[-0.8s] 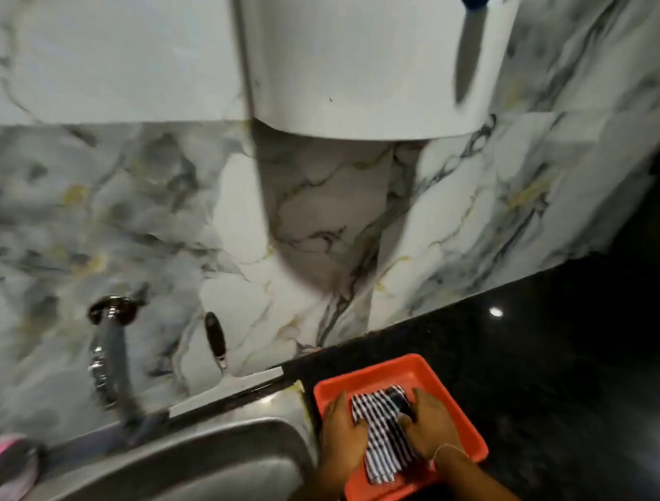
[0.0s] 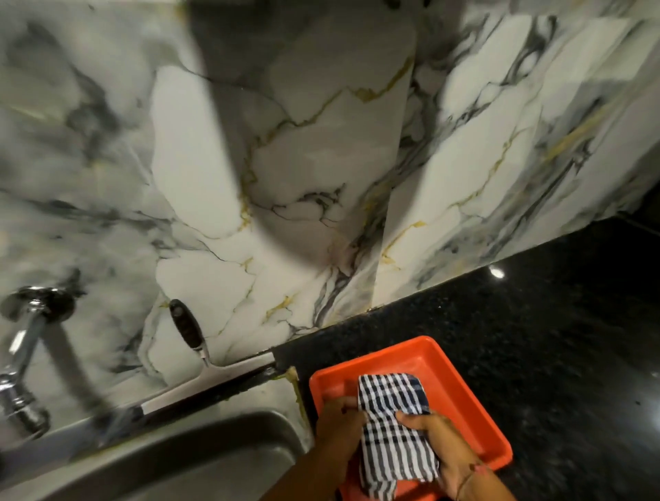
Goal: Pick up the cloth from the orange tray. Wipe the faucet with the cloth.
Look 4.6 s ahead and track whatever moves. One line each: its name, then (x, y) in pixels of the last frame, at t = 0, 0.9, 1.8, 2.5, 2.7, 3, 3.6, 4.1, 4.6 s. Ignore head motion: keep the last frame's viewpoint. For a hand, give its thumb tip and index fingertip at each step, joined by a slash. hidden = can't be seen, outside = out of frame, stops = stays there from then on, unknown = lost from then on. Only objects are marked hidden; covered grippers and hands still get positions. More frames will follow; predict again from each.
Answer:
navy and white checked cloth: (395, 432) (10, 350) (10, 329) (28, 308) outside outside (6, 373) outside outside
left hand: (358, 411)/(363, 403) outside outside outside outside outside outside outside outside
right hand: (391, 421)/(385, 414) (21, 333)/outside outside outside/(32, 313) outside outside/(11, 339) (22, 347)/outside outside outside

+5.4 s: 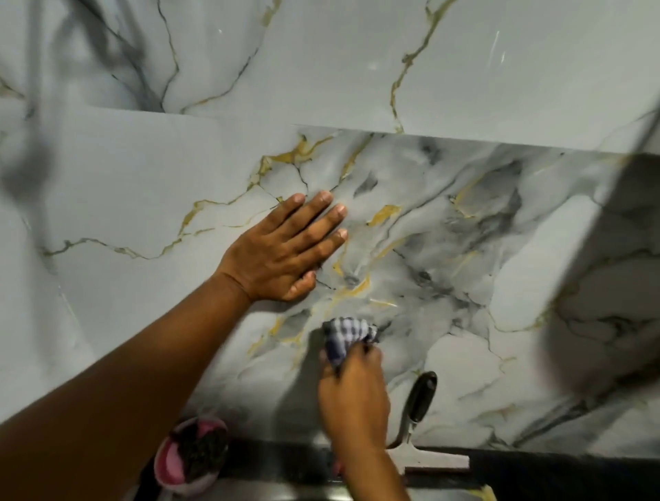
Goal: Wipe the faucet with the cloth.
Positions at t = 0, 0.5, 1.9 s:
navy and white checked cloth: (349, 339) (324, 424) outside
left hand: (318, 257)/(345, 214) (319, 258)/(345, 216) (472, 484)/outside
right hand: (333, 353)/(349, 341) (332, 414)/(316, 424) outside

